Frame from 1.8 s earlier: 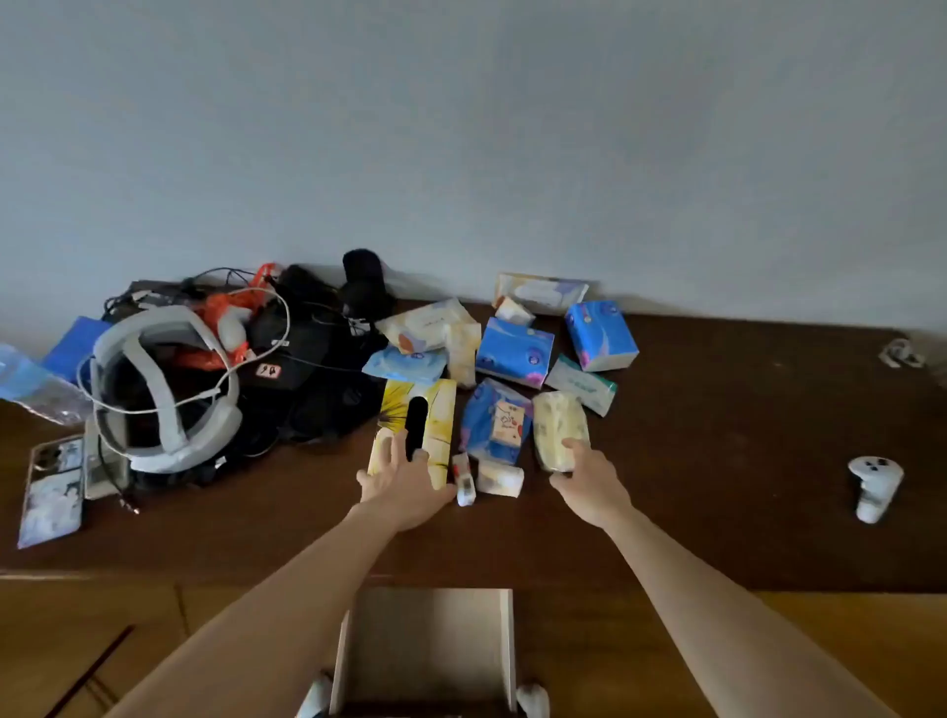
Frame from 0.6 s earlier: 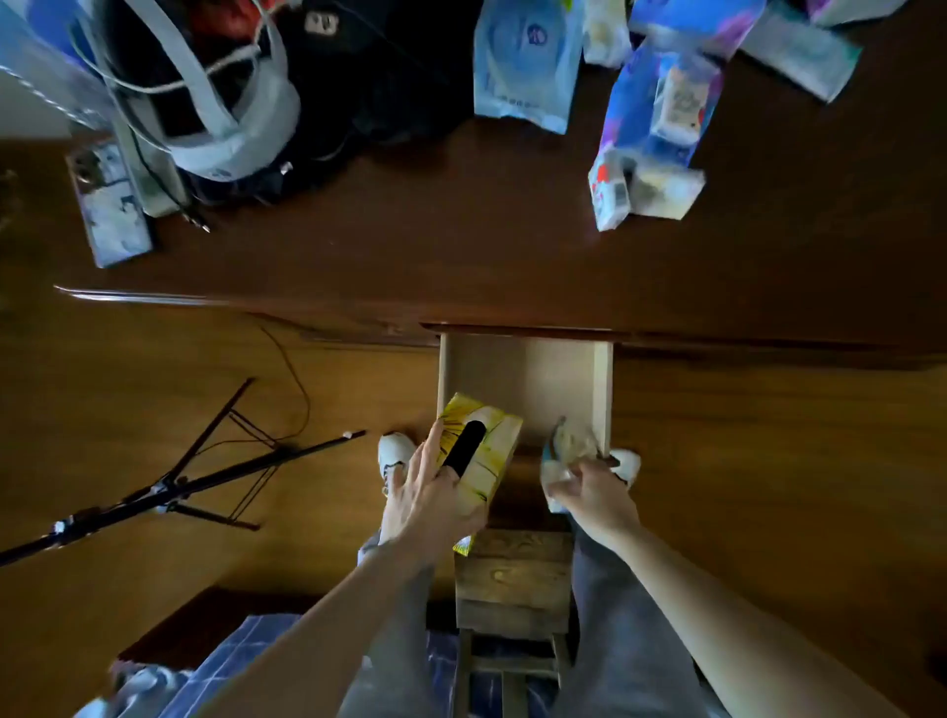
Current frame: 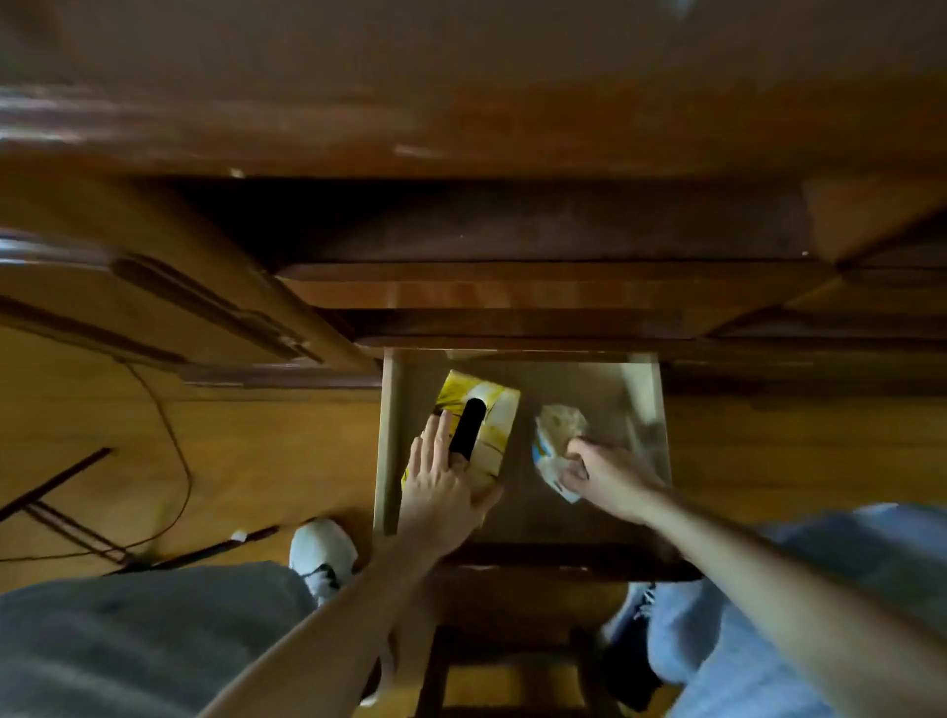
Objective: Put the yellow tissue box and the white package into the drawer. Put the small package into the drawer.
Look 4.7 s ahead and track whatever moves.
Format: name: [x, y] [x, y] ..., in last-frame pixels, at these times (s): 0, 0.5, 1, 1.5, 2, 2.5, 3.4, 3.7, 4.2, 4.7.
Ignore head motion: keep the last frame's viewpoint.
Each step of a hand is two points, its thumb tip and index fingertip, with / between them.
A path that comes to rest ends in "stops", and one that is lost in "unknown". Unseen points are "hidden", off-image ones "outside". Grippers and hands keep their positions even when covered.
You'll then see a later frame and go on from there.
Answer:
yellow tissue box: [465, 434] [466, 483] [459, 472] [444, 499] [434, 491] stops
cream soft tissue package: [559, 449] [554, 519] [546, 496] [546, 447] [527, 468] [501, 506] hidden hidden [501, 504] [501, 504]
white pocket tissue pack with red print: outside outside outside outside outside outside outside outside [586, 348] [514, 458]
cream pocket tissue pack: hidden hidden hidden hidden hidden hidden outside outside [813, 323] [553, 429]
left hand: [501, 480]/[458, 452] [454, 525]/[441, 481] [429, 514]/[439, 495] [497, 454]/[472, 400] [486, 454]/[460, 408] [482, 462]/[465, 402] outside outside [560, 412]/[560, 369] [499, 479]/[467, 442]
right hand: [559, 469]/[580, 472] [562, 526]/[564, 503] [547, 500]/[554, 491] [542, 461]/[549, 457] [533, 465]/[539, 416] [503, 506]/[528, 441] outside outside [833, 398]/[796, 354] [546, 461]/[545, 435]

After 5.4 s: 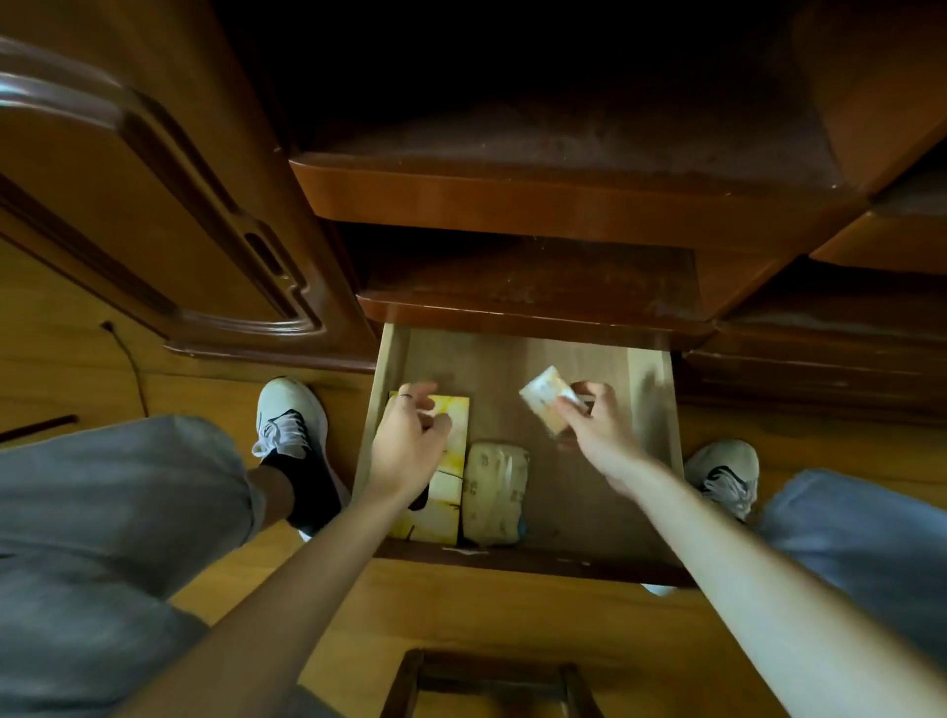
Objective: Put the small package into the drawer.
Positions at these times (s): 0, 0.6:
cream pocket tissue pack: [550, 400] [491, 424]
left hand: [440, 408]/[432, 381] [439, 457]/[433, 427]
right hand: [557, 401]/[572, 386] [493, 416]/[499, 401]

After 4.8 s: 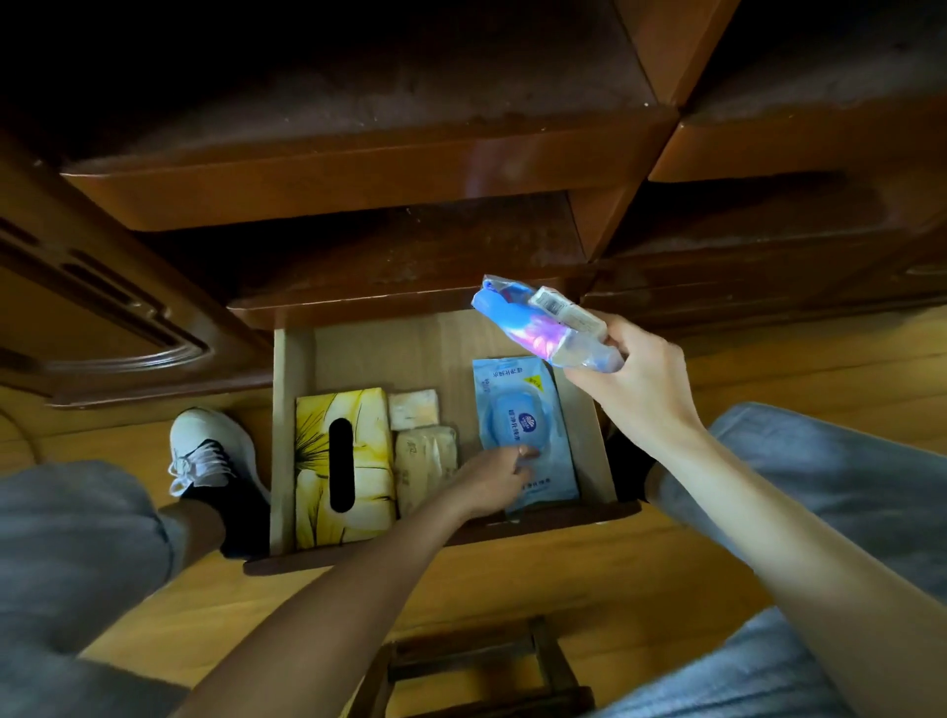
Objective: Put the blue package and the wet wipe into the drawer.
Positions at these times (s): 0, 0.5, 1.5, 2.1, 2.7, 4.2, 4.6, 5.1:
white pocket tissue pack with red print: hidden hidden hidden [374, 361] [322, 377] hidden hidden hidden
crumpled blue tissue package: [542, 327] [370, 447] [302, 456] [310, 459] [302, 464] [302, 464] [349, 421] [430, 470]
pinkish pocket tissue pack with red print: [568, 312] [405, 433] [413, 415] [385, 343] [349, 363] [324, 373] stops
left hand: [539, 464]/[541, 445] [362, 402]/[378, 408] [288, 420]/[281, 421] [288, 434]/[259, 413] [279, 438]/[255, 430] [279, 435]/[261, 430] [310, 400]/[292, 395] [367, 448]/[369, 429]
right hand: [560, 353]/[578, 317] [400, 456]/[403, 409] [396, 435]/[416, 388] [369, 340]/[397, 354] [334, 361]/[367, 362] [330, 370]/[354, 358] [358, 403]/[382, 405] [446, 477]/[453, 466]

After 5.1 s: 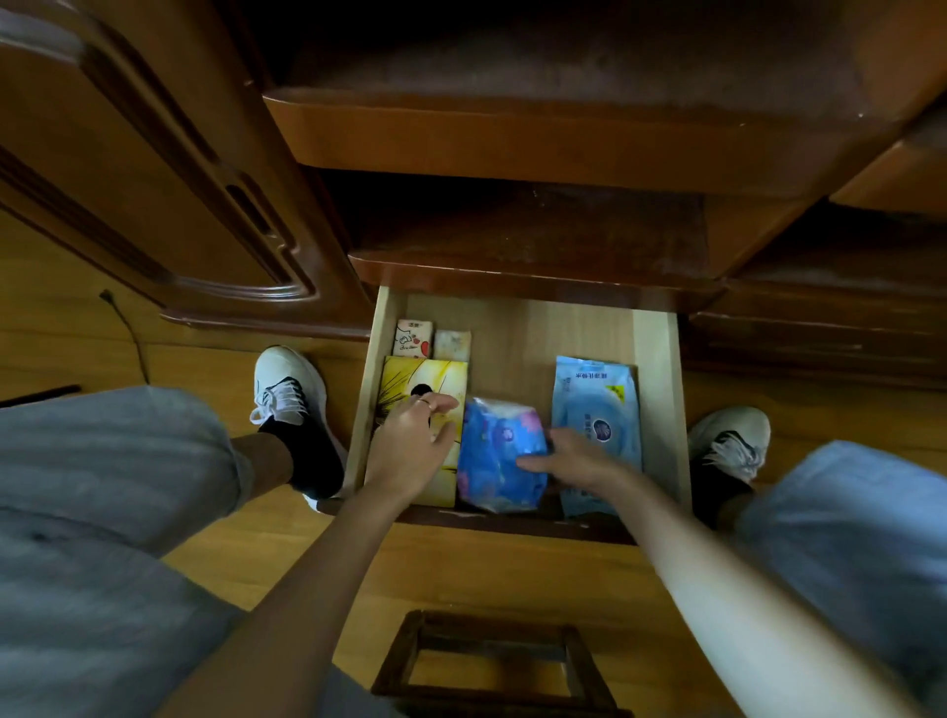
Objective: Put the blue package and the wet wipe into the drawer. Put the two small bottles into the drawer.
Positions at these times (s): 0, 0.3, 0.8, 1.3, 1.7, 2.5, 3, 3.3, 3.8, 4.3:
left hand: [450, 419]/[455, 401] [475, 460]/[487, 424] [473, 466]/[478, 447] [488, 479]/[487, 434] [482, 452]/[491, 428] outside outside outside outside outside
right hand: [516, 465]/[522, 457] [497, 468]/[532, 454] [515, 481]/[508, 410] [514, 477]/[509, 411] [509, 473]/[507, 406] unknown

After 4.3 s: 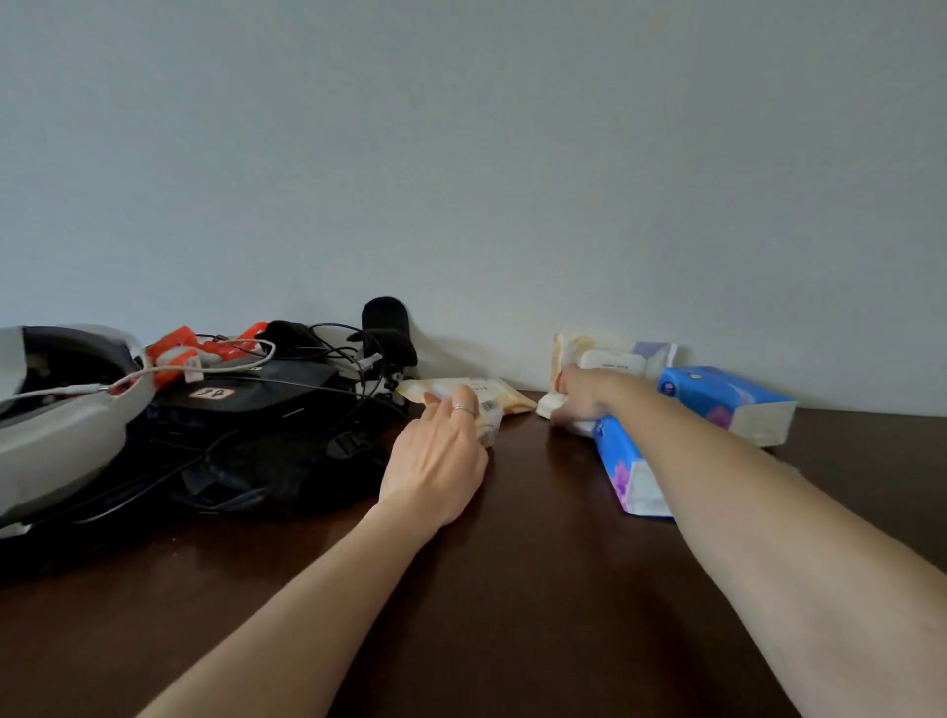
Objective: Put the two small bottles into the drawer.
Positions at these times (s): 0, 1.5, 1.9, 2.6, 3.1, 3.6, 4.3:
cream pocket tissue pack: [485, 423] outside outside outside outside outside outside
cream pocket tissue pack: [553, 406] outside outside outside outside outside outside
cream pocket tissue pack: [582, 425] outside hidden hidden hidden hidden hidden
left hand: [472, 431]/[471, 398] outside outside outside outside outside outside
right hand: [545, 421]/[567, 381] outside outside outside outside outside outside

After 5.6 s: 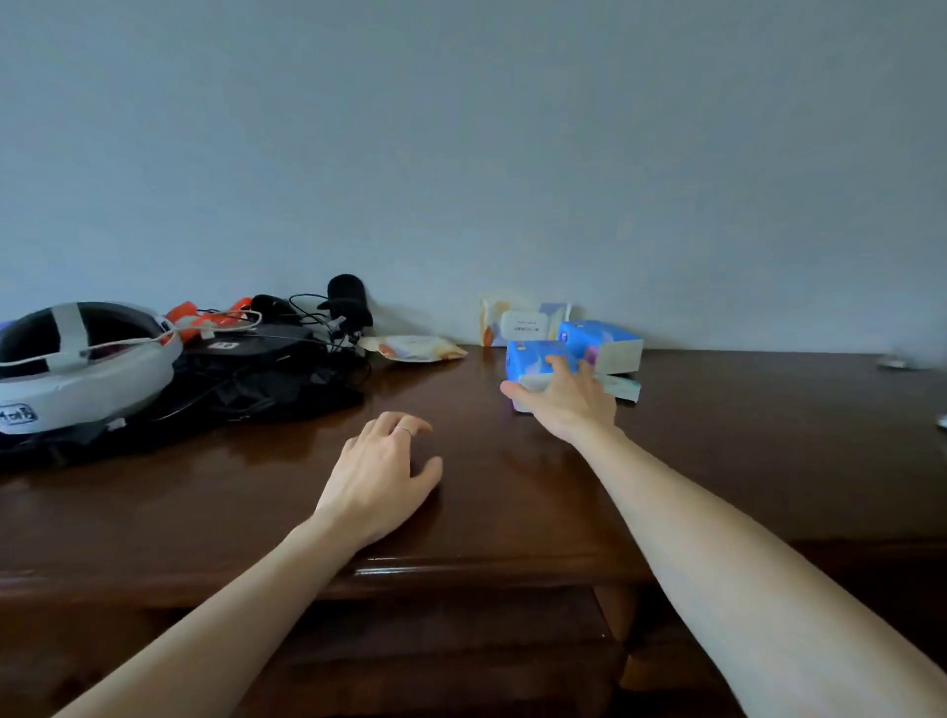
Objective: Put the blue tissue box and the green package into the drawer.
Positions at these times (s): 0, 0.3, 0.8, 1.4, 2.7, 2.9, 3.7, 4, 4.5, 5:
blue rectangular tissue pack: [537, 370] [422, 406] [451, 412] [463, 452] outside outside outside outside outside outside
flat green and white package: [620, 388] [620, 388] [538, 395] [537, 485] outside outside outside stops
left hand: [437, 454]/[425, 423] [489, 446]/[459, 366] [496, 440]/[491, 406] [502, 496]/[466, 429] outside outside outside outside outside outside
right hand: [509, 387]/[549, 364] [526, 335]/[511, 358] [538, 409]/[549, 391] [525, 485]/[536, 459] outside outside outside outside outside outside

